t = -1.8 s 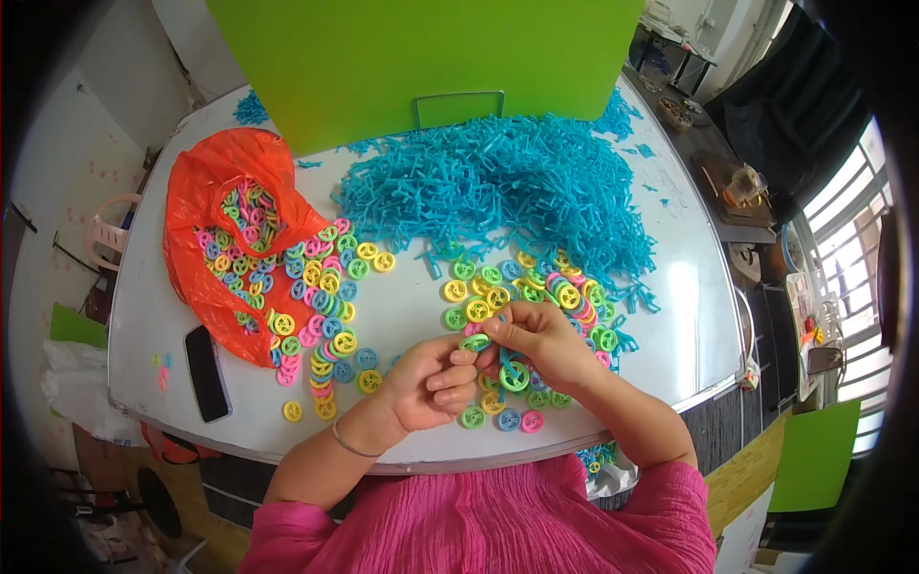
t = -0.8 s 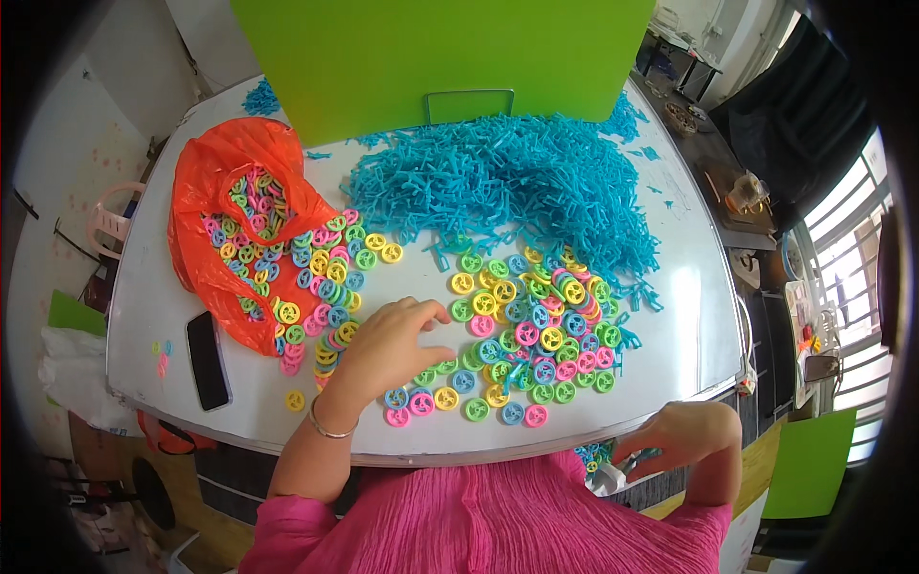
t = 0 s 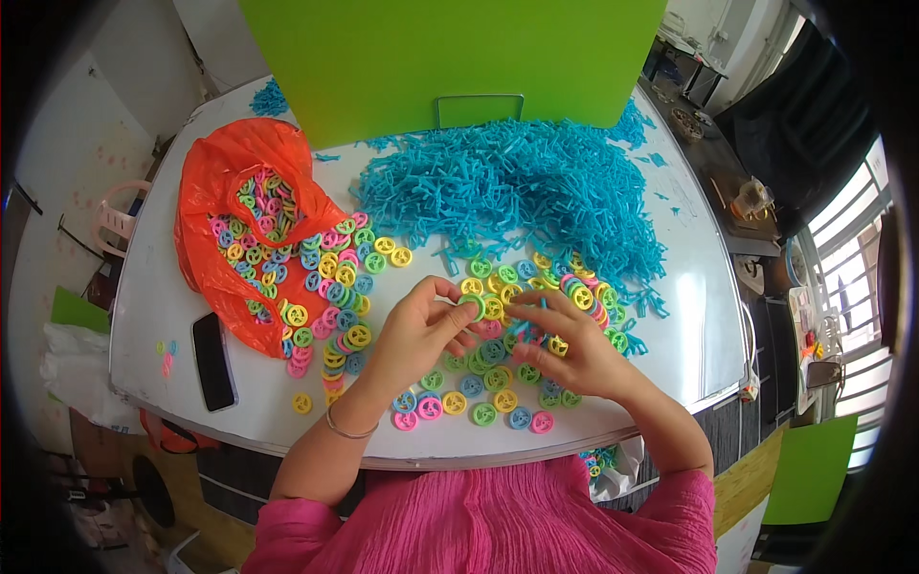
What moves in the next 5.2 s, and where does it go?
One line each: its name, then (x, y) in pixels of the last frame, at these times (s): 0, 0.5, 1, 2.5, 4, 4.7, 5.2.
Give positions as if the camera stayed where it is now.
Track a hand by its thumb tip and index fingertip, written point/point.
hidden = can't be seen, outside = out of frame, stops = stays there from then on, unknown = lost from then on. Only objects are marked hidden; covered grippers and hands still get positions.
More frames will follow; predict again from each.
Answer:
blue plastic toy bike frame: (521, 334) (500, 302) (500, 324) (485, 327) (512, 330) (515, 339) (532, 332)
green plastic wheel: (471, 307) (470, 303) (481, 318) hidden hidden (515, 364) (537, 361)
green plastic wheel: hidden hidden hidden hidden (491, 336) (498, 323) (512, 316)
left hand: (470, 306)/(466, 303) (457, 292)/(471, 312) (471, 309)/(463, 329) (473, 303)/(486, 324) (482, 322)/(473, 337) (481, 314)/(476, 328) (491, 320)/(487, 307)
right hand: (519, 358)/(513, 330) (513, 301)/(493, 299) (501, 326)/(491, 328) (509, 361)/(500, 348) (505, 337)/(513, 332) (514, 312)/(518, 325) (537, 300)/(533, 315)

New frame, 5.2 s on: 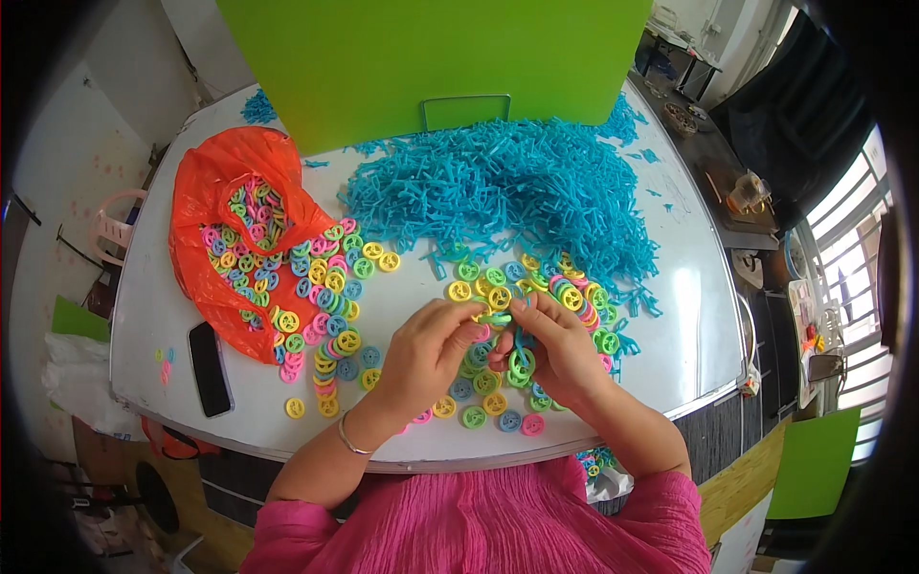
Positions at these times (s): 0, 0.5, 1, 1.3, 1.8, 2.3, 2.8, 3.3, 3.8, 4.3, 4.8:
blue plastic toy bike frame: (517, 334) (639, 455) hidden hidden hidden hidden hidden hidden hidden hidden hidden
green plastic wheel: (495, 319) (619, 455) hidden hidden hidden hidden hidden hidden hidden hidden hidden
blue plastic toy bike frame: hidden hidden hidden (475, 245) (513, 253) (504, 289) (487, 319) (485, 328) (468, 325) (535, 294) (506, 317)
light blue plastic wheel: hidden hidden (443, 337) (444, 318) (444, 294) (456, 300) (470, 310) (472, 320) (461, 306) (541, 328) (523, 358)
light blue plastic wheel: hidden hidden hidden hidden hidden hidden hidden hidden hidden (460, 314) (478, 324)
left hand: (475, 323)/(471, 310) (433, 330)/(425, 310) (454, 354)/(444, 324) (460, 332)/(454, 307) (435, 290)/(441, 279) (449, 298)/(455, 295) (456, 310)/(457, 313) (457, 324)/(458, 315) (437, 300)/(450, 297) (458, 314)/(456, 293) (465, 309)/(482, 325)
right hand: (520, 302)/(517, 317) (634, 466)/(620, 444) (501, 271)/(490, 255) (482, 261)/(483, 240) (519, 237)/(507, 244) (500, 293)/(487, 294) (478, 323)/(473, 321) (479, 338)/(475, 300) (502, 341)/(483, 297) (542, 286)/(522, 282) (492, 319)/(478, 314)

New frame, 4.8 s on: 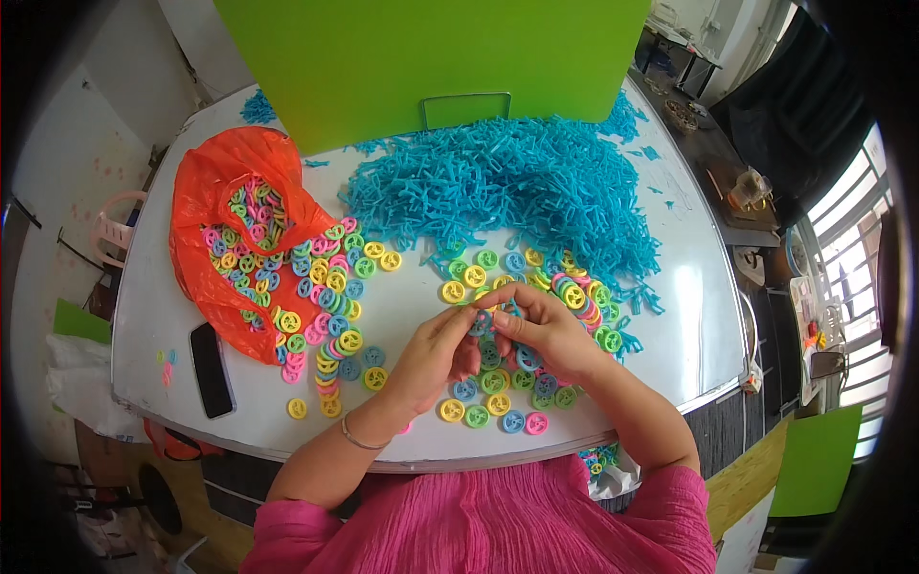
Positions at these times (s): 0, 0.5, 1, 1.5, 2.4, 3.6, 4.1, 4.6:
blue plastic toy bike frame: (510, 316) (500, 334) (508, 338) (518, 333) hidden hidden hidden hidden
light blue plastic wheel: (527, 357) (502, 364) (512, 370) (527, 359) hidden hidden hidden hidden
light blue plastic wheel: (481, 323) (474, 340) (482, 346) (498, 315) hidden hidden hidden hidden
blue plastic toy bike frame: hidden hidden hidden hidden hidden (575, 263) (550, 267) (540, 277)
left hand: (468, 308)/(486, 324) (460, 325)/(490, 329) (467, 324)/(476, 341) (414, 315)/(396, 333) (443, 375)/(420, 308) (489, 349)/(496, 324) (468, 309)/(466, 280) (463, 303)/(464, 291)
right hand: (496, 318)/(482, 313) (484, 333)/(471, 322) (489, 329)/(478, 321) (517, 299)/(485, 306) (638, 438)/(622, 419) (568, 275)/(571, 253) (561, 274)/(554, 260) (549, 285)/(546, 247)

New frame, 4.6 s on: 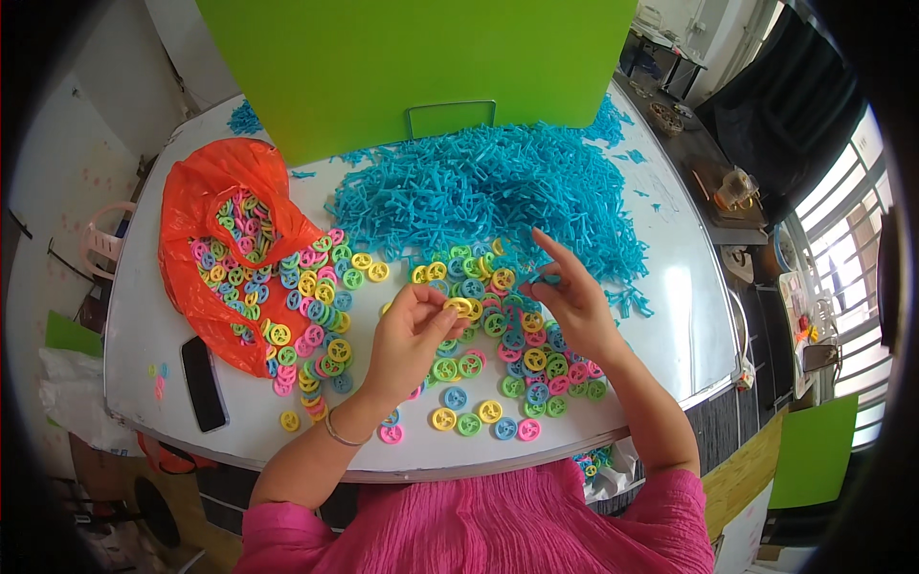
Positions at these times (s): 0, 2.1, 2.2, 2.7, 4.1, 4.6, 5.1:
blue plastic toy bike frame: (528, 284) (504, 320) (499, 322) (501, 331) (495, 321) (499, 334) (499, 347)
yellow plastic wheel: (458, 307) (480, 340) (483, 339) hidden (495, 353) (486, 360) (512, 359)
left hand: (452, 312)/(452, 301) (461, 334)/(466, 360) (462, 332)/(464, 364) (481, 337)/(481, 339) (468, 314)/(473, 304) (473, 331)/(470, 334) (473, 338)/(473, 338)
right hand: (538, 292)/(533, 254) (497, 324)/(510, 327) (497, 321)/(508, 327) (518, 315)/(509, 318) (496, 331)/(492, 308) (490, 343)/(484, 322) (488, 360)/(481, 329)

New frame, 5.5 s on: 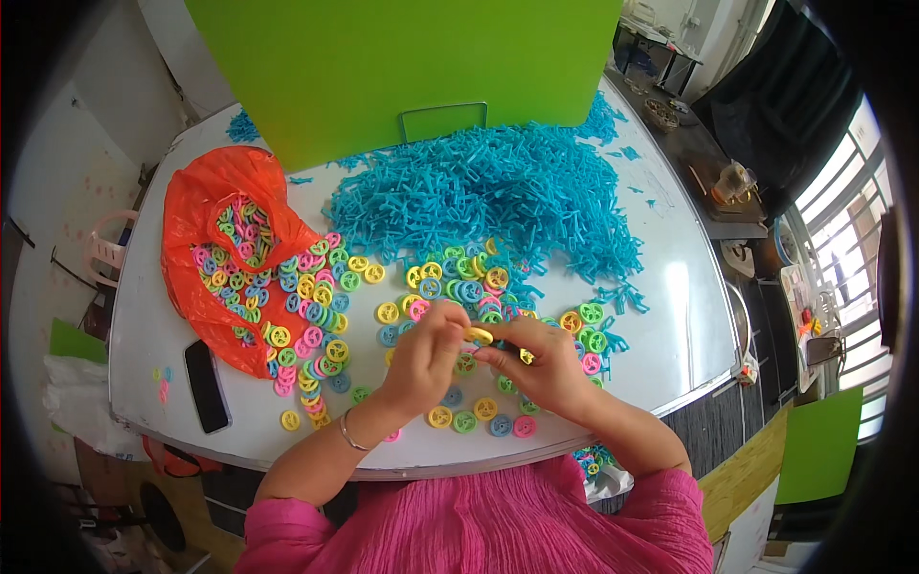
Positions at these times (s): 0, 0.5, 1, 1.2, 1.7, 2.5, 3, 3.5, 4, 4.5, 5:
blue plastic toy bike frame: (498, 344) (564, 396) (649, 461) hidden hidden hidden hidden hidden hidden hidden hidden
yellow plastic wheel: (478, 334) (533, 391) (626, 461) hidden hidden hidden hidden hidden hidden hidden hidden
blue plastic toy bike frame: hidden hidden hidden hidden (523, 267) (463, 325) (477, 347) (485, 346) (478, 332) (527, 283) (526, 282)
light blue plastic wheel: hidden hidden (428, 288) (426, 293) (453, 307) (454, 329) (458, 336) (459, 333) (455, 337) (508, 313) (515, 314)
left hand: (458, 324)/(462, 320) (411, 288)/(410, 265) (429, 295)/(422, 276) (429, 294)/(417, 283) (447, 309)/(448, 304) (443, 318)/(458, 333) (442, 322)/(452, 347) (446, 317)/(451, 344) (448, 323)/(444, 349) (447, 314)/(440, 296) (439, 318)/(440, 302)
right hand: (483, 359)/(479, 329) (555, 414)/(544, 388) (641, 472)/(630, 456) (637, 472)/(625, 451) (508, 269)/(510, 252) (469, 330)/(465, 316) (470, 324)/(474, 328) (475, 317)/(465, 319) (499, 360)/(470, 344) (523, 305)/(520, 291) (521, 296)/(518, 287)

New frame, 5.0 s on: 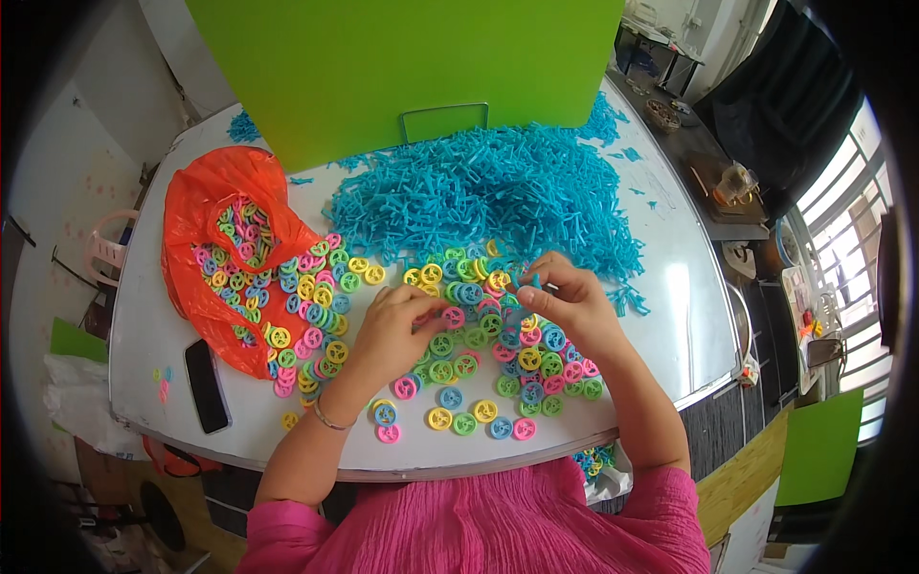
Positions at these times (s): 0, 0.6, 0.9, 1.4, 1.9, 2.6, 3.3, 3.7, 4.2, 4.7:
blue plastic toy bike frame: (526, 284) (487, 301) (479, 312) (471, 329) (477, 323) (477, 329) (476, 335) (479, 336) (483, 342) (497, 336)
light blue plastic wheel: (514, 316) (487, 335) (473, 345) hidden hidden hidden hidden hidden hidden hidden
light blue plastic wheel: hidden (447, 301) (459, 314) (453, 325) (455, 316) (450, 322) (452, 330) (458, 334) (463, 339) hidden
left hand: (439, 320)/(440, 304) (439, 299)/(441, 301) (449, 313)/(451, 317) (436, 322)/(439, 325) (440, 318)/(443, 319) (441, 322)/(457, 325) (443, 326)/(457, 341) (451, 335)/(468, 343) (457, 342)/(466, 342) (441, 318)/(449, 303)
right hand: (521, 298)/(518, 289) (485, 313)/(483, 308) (478, 321)/(471, 327) (470, 344)/(470, 328) (470, 339)/(471, 326) (475, 346)/(472, 323) (473, 353)/(473, 341) (479, 352)/(482, 332) (490, 357)/(479, 327) (521, 342)/(500, 319)

